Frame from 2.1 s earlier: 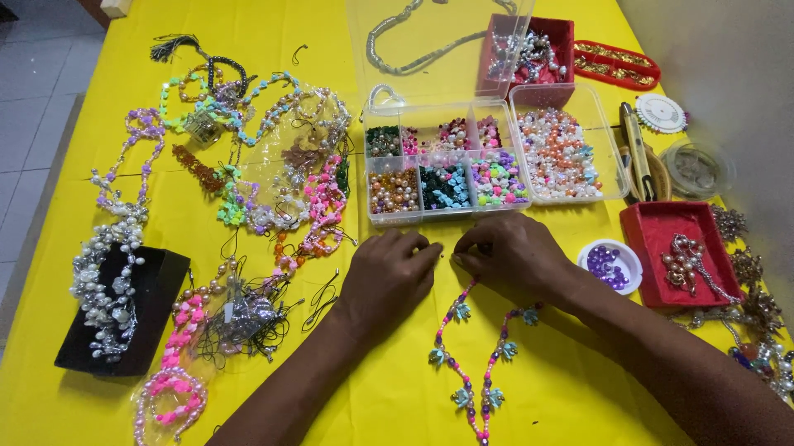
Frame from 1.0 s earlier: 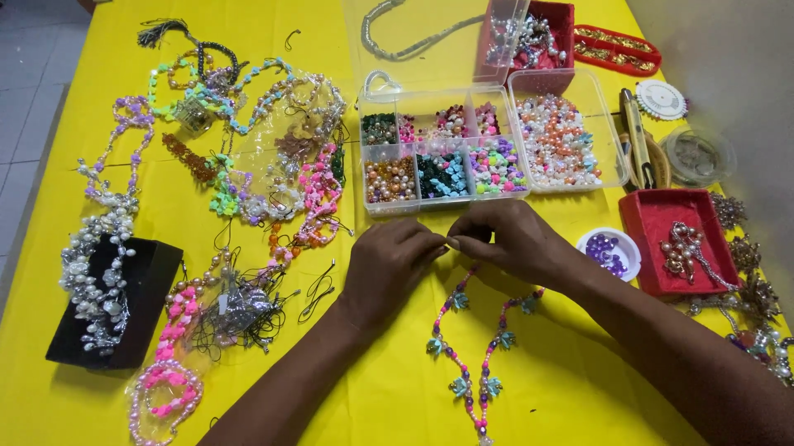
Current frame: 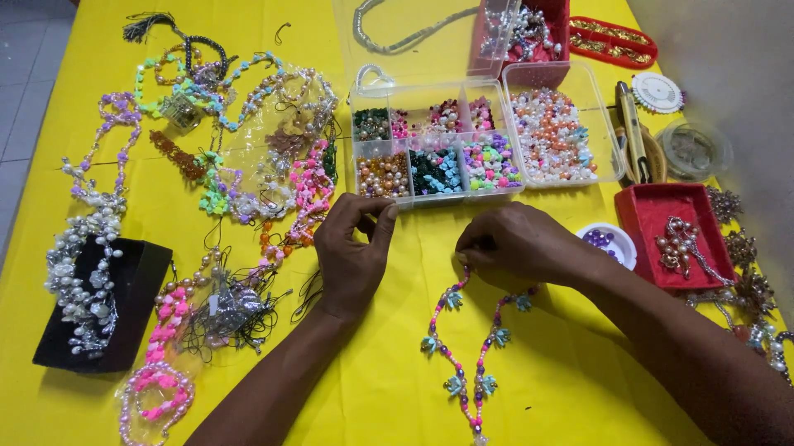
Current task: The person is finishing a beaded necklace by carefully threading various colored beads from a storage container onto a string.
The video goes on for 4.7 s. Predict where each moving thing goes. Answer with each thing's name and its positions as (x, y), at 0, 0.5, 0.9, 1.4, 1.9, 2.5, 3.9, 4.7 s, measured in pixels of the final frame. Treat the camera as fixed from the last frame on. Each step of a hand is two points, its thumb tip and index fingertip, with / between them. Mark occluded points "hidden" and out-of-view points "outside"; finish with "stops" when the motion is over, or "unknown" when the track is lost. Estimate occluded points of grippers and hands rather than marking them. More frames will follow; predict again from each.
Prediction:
left hand: (392, 206)/(390, 207) (401, 213)/(401, 212) (402, 214)/(401, 212) (403, 214)/(402, 212) (400, 212)/(399, 211) (407, 215)/(405, 216) (415, 224)/(415, 222) (428, 229)/(430, 225)
right hand: (470, 254)/(459, 250) (462, 241)/(457, 245) (458, 248)/(457, 252) (455, 248)/(456, 249) (464, 250)/(464, 249) (487, 203)/(480, 206) (444, 230)/(438, 225) (443, 225)/(432, 214)

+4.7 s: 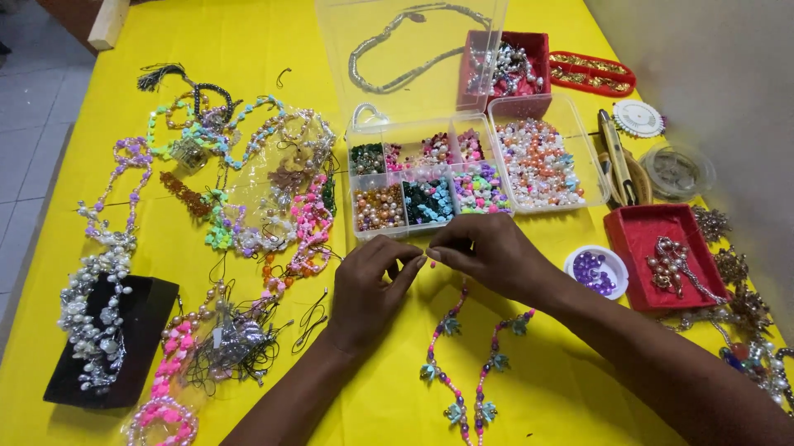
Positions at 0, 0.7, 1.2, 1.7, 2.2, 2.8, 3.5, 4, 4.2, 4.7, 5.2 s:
small pink bead: (433, 264) hidden hidden (418, 257) (415, 257) (412, 253) (412, 257) stops
right hand: (435, 252)/(425, 243) (443, 258)/(432, 250) (463, 248)/(452, 243) (451, 250)/(439, 246) (443, 263)/(438, 262) (442, 262)/(441, 265) (438, 277)/(433, 274) (440, 273)/(434, 270) (439, 277)/(433, 272) (438, 278)/(432, 275) (437, 270)/(432, 267)

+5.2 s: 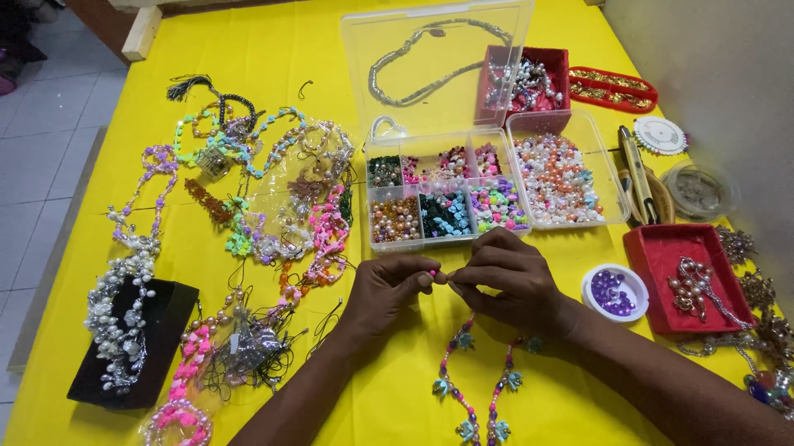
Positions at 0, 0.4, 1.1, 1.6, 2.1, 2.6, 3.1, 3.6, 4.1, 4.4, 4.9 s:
small pink bead: (433, 273) (437, 274) (448, 278) (458, 280) hidden hidden hidden hidden hidden hidden hidden
left hand: (434, 276)/(437, 263) (440, 275)/(440, 268) (444, 276)/(447, 276) (418, 264)/(420, 264) (428, 272)/(428, 272) (451, 291)/(449, 288) (452, 292)/(450, 287) (449, 294)/(449, 292) (439, 277)/(441, 275) (443, 274)/(443, 274) (447, 275)/(448, 274)
right hand: (453, 284)/(448, 281) (453, 280)/(448, 276) (459, 276)/(452, 272) (469, 273)/(459, 251) (494, 294)/(485, 291) (428, 226)/(422, 225) (412, 232)/(410, 229) (406, 230)/(403, 224) (464, 284)/(455, 282) (454, 270)/(442, 256) (470, 280)/(460, 274)

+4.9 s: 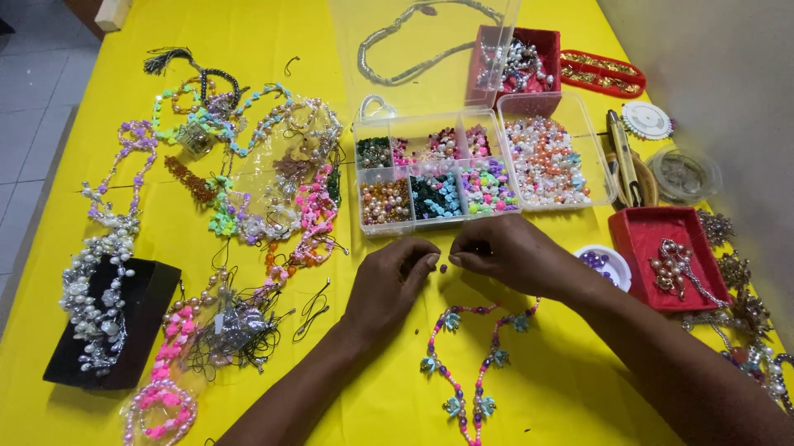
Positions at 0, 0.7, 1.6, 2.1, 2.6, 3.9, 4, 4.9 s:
left hand: (435, 256)/(437, 255) (440, 270)/(443, 263) (440, 273)/(440, 262) (443, 275)/(444, 264) (444, 275)/(445, 265) (443, 276)/(442, 270) (441, 272)/(440, 268) (399, 239)/(397, 241)
right hand: (458, 260)/(448, 255) (476, 270)/(471, 271) (472, 278)/(463, 280) (469, 277)/(462, 277) (467, 275)/(462, 277) (449, 276)/(441, 280) (450, 273)/(443, 277) (408, 332)/(431, 339)

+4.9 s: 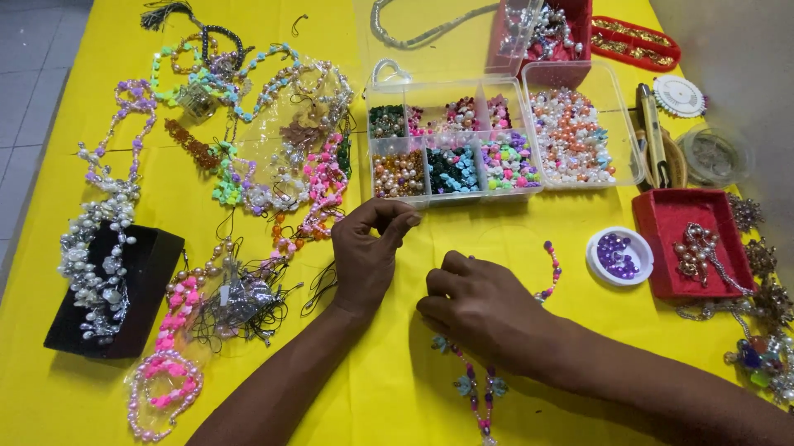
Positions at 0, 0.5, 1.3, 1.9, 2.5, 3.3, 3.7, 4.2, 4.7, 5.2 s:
left hand: (415, 213)/(413, 215) (410, 208)/(408, 211) (413, 208)/(413, 212) (422, 210)/(420, 212) (422, 210)/(422, 213) (428, 224)/(426, 226) (426, 216)/(424, 220) (459, 242)/(457, 241) (454, 237)/(450, 236) (450, 233)/(447, 234)
right hand: (422, 310)/(445, 318) (439, 190)/(441, 185) (536, 240)/(539, 236) (510, 230)/(498, 218) (509, 243)/(509, 241) (448, 266)/(436, 257) (465, 261)/(449, 249) (464, 239)/(446, 228) (468, 247)/(448, 210) (461, 239)/(450, 235)

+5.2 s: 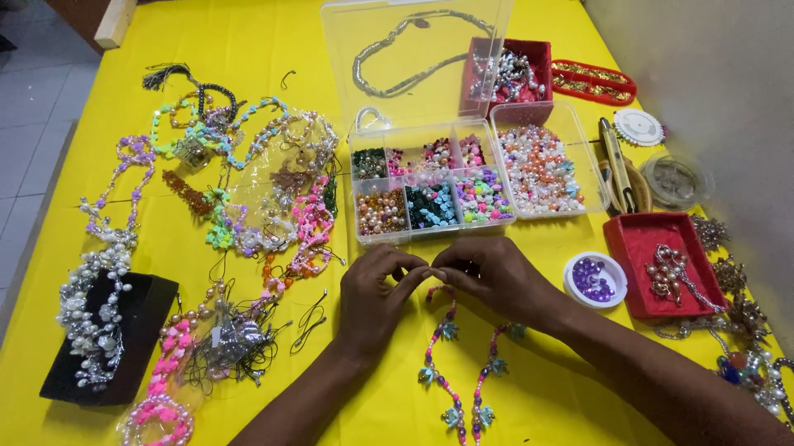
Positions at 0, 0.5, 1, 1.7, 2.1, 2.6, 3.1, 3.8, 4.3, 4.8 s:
left hand: (429, 267)/(425, 268) (424, 262)/(420, 264) (398, 228)/(398, 220) (484, 170)/(491, 168) (483, 168)/(487, 166) (383, 276)/(387, 266) (387, 276)/(394, 265) (387, 280)/(394, 266) (391, 280)/(395, 268) (397, 284)/(400, 274)
right hand: (440, 272)/(430, 268) (441, 267)/(431, 266) (458, 258)/(445, 252) (444, 277)/(442, 270) (445, 278)/(445, 271) (433, 279)/(425, 279) (428, 289)/(420, 287) (426, 290)/(419, 291) stops

